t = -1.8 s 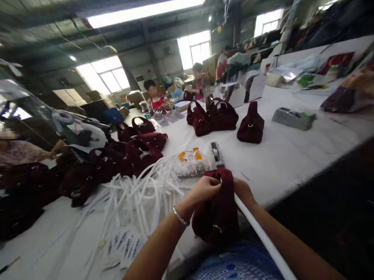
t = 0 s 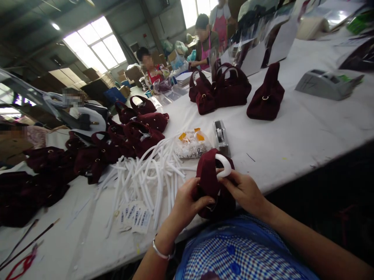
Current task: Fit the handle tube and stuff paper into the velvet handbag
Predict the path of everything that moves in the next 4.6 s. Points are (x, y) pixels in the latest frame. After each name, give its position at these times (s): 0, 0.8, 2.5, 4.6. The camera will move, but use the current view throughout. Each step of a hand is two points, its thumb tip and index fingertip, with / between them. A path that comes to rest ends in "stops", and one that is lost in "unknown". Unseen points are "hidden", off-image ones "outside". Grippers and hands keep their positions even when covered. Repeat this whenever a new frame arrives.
white foam handle tube: (226, 165) (220, 169) (212, 189) (210, 182)
left hand: (215, 198)/(208, 181) (223, 185)/(218, 172) (209, 184)/(210, 176) (209, 177)/(207, 173)
right hand: (219, 177)/(214, 174) (230, 186)/(218, 187) (218, 180)/(220, 172) (218, 175)/(215, 170)

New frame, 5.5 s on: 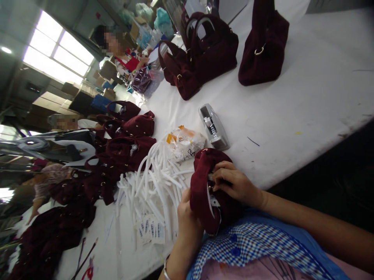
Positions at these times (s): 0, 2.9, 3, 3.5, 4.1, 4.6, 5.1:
burgundy velvet handbag: (214, 191) (210, 200) (211, 199) (210, 195) (208, 194) stops
white foam handle tube: (209, 201) (211, 196) (211, 198) (200, 188) (195, 192) stops
left hand: (205, 197)/(207, 190) (195, 179)/(190, 168) (197, 185)/(193, 174) (203, 190)/(198, 184) (200, 193)/(200, 184) (199, 194)/(198, 186) (200, 196)/(202, 190)
right hand: (213, 184)/(216, 184) (213, 174)/(209, 171) (214, 186)/(208, 185) (210, 191)/(204, 183) (208, 186)/(208, 182) (207, 186)/(208, 182) (208, 187)/(211, 184)

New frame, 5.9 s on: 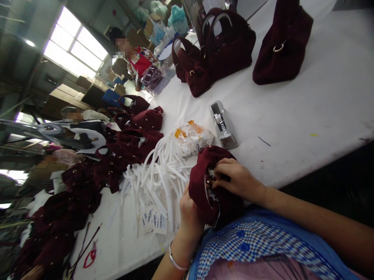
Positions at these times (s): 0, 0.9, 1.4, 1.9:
left hand: (208, 193)/(210, 185) (210, 186)/(207, 177) (217, 185)/(209, 179) (215, 186)/(209, 181)
right hand: (214, 182)/(219, 179) (214, 183)/(220, 181) (218, 181)/(221, 178) (220, 175)/(220, 175)

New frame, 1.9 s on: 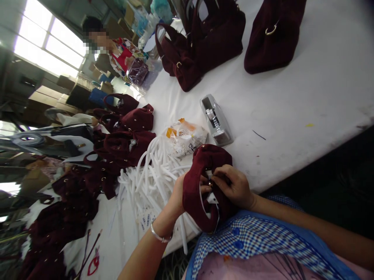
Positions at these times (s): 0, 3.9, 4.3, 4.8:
burgundy velvet handbag: (209, 188) (200, 196) (201, 198) (203, 202)
crumpled stuffing paper: (212, 198) (202, 178) (203, 190) (208, 195)
left hand: (210, 189)/(204, 183) (178, 199)/(182, 187) (188, 271)/(190, 274) (203, 209)/(208, 202)
right hand: (215, 177)/(215, 176) (211, 215)/(197, 206) (214, 211)/(205, 208) (234, 218)/(217, 225)

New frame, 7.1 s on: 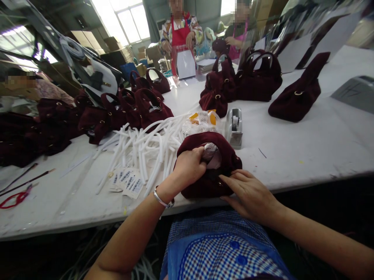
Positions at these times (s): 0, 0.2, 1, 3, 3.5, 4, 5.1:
burgundy velvet handbag: (209, 166) (207, 168) (207, 172) (201, 166) (201, 162) (204, 161) (214, 156)
crumpled stuffing paper: (211, 156) (206, 159) (220, 192) (214, 186) (209, 176) (211, 172) (213, 163)
left hand: (202, 161)/(206, 158) (196, 162)/(203, 158) (207, 197)/(213, 197) (196, 192)/(207, 187) (193, 185)/(203, 177) (211, 188)/(208, 161) (213, 169)/(210, 157)
right hand: (224, 194)/(218, 179) (222, 194)/(214, 180) (226, 172)/(214, 161) (214, 174)/(208, 176) (211, 167)/(205, 170) (223, 170)/(215, 172) (232, 171)/(224, 169)

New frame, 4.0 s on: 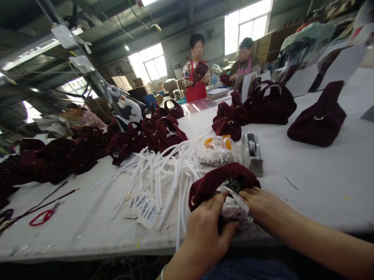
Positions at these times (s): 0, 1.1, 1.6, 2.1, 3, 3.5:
burgundy velvet handbag: (224, 191) (235, 187) (226, 190) (222, 191) (229, 188) (232, 194)
crumpled stuffing paper: (233, 205) (235, 195) (238, 219) (230, 217) (233, 180) (243, 195)
left hand: (236, 226)/(230, 192) (235, 202)/(230, 187) (226, 220)/(232, 225) (218, 223)/(226, 215) (228, 184)/(225, 176) (237, 202)/(244, 202)
right hand: (246, 202)/(237, 204) (258, 206)/(249, 203) (221, 194)/(225, 201) (207, 194)/(211, 199) (250, 207)/(248, 211) (255, 215)/(248, 217)

